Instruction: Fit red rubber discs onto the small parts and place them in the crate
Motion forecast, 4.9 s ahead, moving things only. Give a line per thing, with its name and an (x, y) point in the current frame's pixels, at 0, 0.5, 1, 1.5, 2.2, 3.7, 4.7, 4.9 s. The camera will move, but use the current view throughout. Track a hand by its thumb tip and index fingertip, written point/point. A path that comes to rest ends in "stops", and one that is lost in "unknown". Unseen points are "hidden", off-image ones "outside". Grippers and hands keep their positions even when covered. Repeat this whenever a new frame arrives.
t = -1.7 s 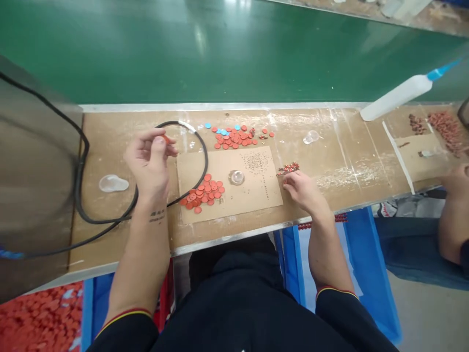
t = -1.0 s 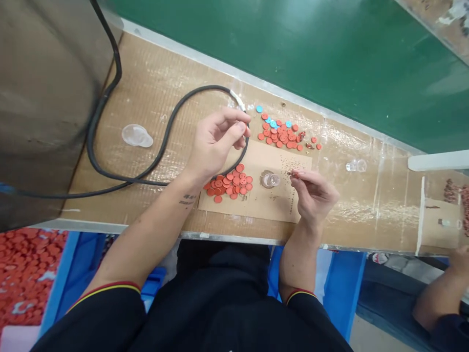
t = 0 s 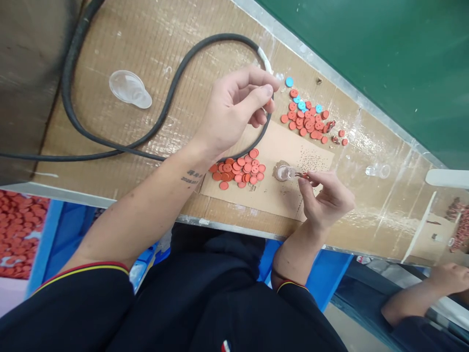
red rubber disc: hidden hidden hidden (302, 131) (318, 174) (320, 187) (328, 189) (326, 190)
small red and dark metal part: (303, 175) (302, 175) (301, 175) (335, 189) (347, 196) (331, 194) (336, 198) (335, 198)
left hand: (285, 81)/(274, 93) (291, 84)/(274, 94) (286, 81)/(273, 92) (315, 128)/(306, 124) (324, 184)/(317, 168) (329, 209)/(311, 187) (331, 203)/(318, 191) (332, 208)/(316, 192)
right hand: (300, 177)/(302, 177) (300, 176)/(301, 176) (301, 175)/(301, 176) (333, 189)/(343, 195) (342, 199)/(355, 200) (322, 196)/(341, 200) (318, 198)/(348, 211) (321, 199)/(340, 209)

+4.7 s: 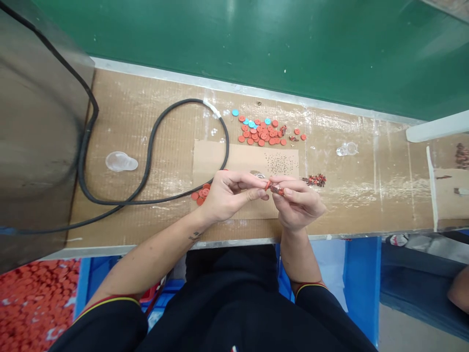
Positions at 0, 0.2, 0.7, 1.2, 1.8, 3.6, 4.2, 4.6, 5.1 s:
red rubber disc: (270, 185) (270, 186) (271, 190) (276, 191) (275, 192) (314, 236) (316, 237) hidden hidden
small red and dark metal part: (278, 190) (278, 190) (281, 192) (286, 194) (283, 194) (316, 239) (318, 240) hidden hidden
left hand: (272, 195)/(266, 189) (273, 199)/(267, 189) (274, 199)/(270, 193) (271, 204)/(276, 195) (270, 201)/(277, 196) unknown
right hand: (272, 193)/(283, 197) (273, 194)/(281, 198) (277, 195)/(288, 193) (282, 198)/(295, 198) (281, 197)/(284, 203) (316, 234)/(314, 236) (317, 237)/(316, 237) (364, 258)/(367, 256) (322, 178)/(317, 173)

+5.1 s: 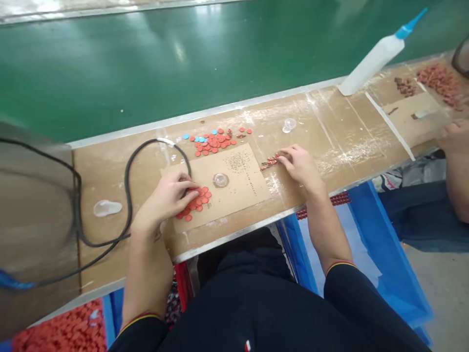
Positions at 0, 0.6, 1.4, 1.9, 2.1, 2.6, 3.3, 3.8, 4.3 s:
small red and dark metal part: (281, 154) (274, 149) (227, 173) (224, 169) (223, 168) (223, 171) stops
red rubber disc: hidden (197, 189) (157, 164) (161, 162) (161, 163) (156, 165) (192, 155) hidden hidden
left hand: (198, 192)/(199, 191) (191, 190)/(200, 193) (152, 161)/(158, 160) (154, 163)/(163, 154) (153, 163)/(164, 154) (147, 166)/(160, 156) (188, 158)/(192, 157) (189, 187)/(195, 184) (181, 176)/(189, 175)
right hand: (279, 157)/(275, 154) (271, 153)/(276, 148) (222, 178)/(230, 171) (225, 173)/(223, 169) (225, 172)/(222, 168) (221, 174)/(224, 169) (220, 172)/(220, 168) (222, 171)/(220, 167) (220, 174)/(218, 172)

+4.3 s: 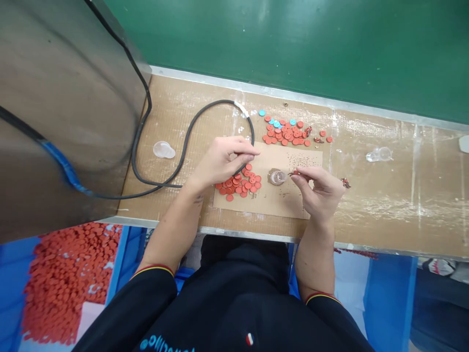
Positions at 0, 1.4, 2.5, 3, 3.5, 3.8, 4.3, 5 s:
small red and dark metal part: (295, 173) (290, 173) (287, 175) stops
red rubber disc: hidden (240, 134) (249, 140) stops
left hand: (251, 156)/(259, 159) (245, 139)/(237, 128) (252, 146)/(251, 138) (251, 143)/(248, 138) (249, 145)/(251, 141) stops
right hand: (291, 174)/(292, 172) (287, 174)/(287, 172) (280, 179)/(286, 176) stops

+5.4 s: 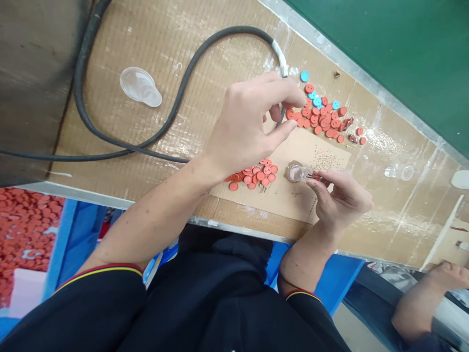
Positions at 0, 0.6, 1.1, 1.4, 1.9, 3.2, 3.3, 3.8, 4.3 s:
small red and dark metal part: (314, 176) (315, 175) (364, 198) (366, 201) (360, 205) (344, 201) (347, 201) (344, 204) (361, 223)
red rubber disc: (290, 114) (290, 115) (320, 159) (330, 176) (334, 189) (341, 201) (342, 202) (343, 204) (348, 221)
left hand: (291, 123)/(294, 120) (292, 125)/(299, 118) (318, 170)/(334, 162) (332, 189)/(340, 176) (338, 209)/(353, 196) (328, 197)/(391, 197) (328, 197)/(393, 198) (315, 195)/(422, 203) (328, 215)/(382, 209)
right hand: (305, 178)/(313, 176) (305, 178)/(313, 176) (353, 201)/(377, 203) (355, 206)/(364, 207) (352, 209)/(368, 209) (322, 202)/(359, 210) (325, 203)/(360, 210) (324, 204)/(358, 209) (339, 226)/(369, 224)

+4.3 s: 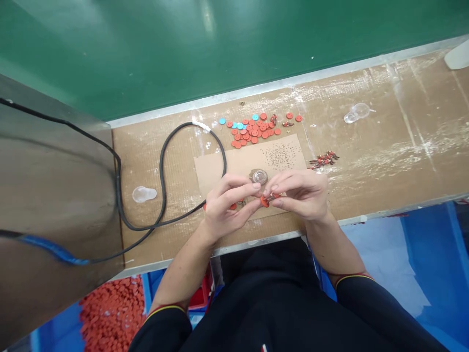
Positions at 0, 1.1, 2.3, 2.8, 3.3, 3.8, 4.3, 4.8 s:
small red and dark metal part: (273, 197) (281, 226) (287, 223) (282, 215) (280, 223) (279, 224) (282, 223) (280, 227)
red rubber disc: (264, 200) (277, 229) (279, 227) (277, 226) (278, 230) (277, 231) stops
left hand: (264, 201)/(260, 185) (279, 230)/(267, 210) (280, 229)/(275, 201) (279, 233)/(285, 198) (279, 234)/(296, 211) (282, 236)/(292, 216) (280, 240)/(287, 205) (281, 245)/(285, 209)
right hand: (267, 206)/(270, 197) (280, 240)/(285, 238) (288, 239)/(280, 227) (282, 229)/(275, 214) (285, 237)/(277, 221) (285, 234)/(276, 222) (286, 231)/(277, 228) (283, 230)/(275, 231)

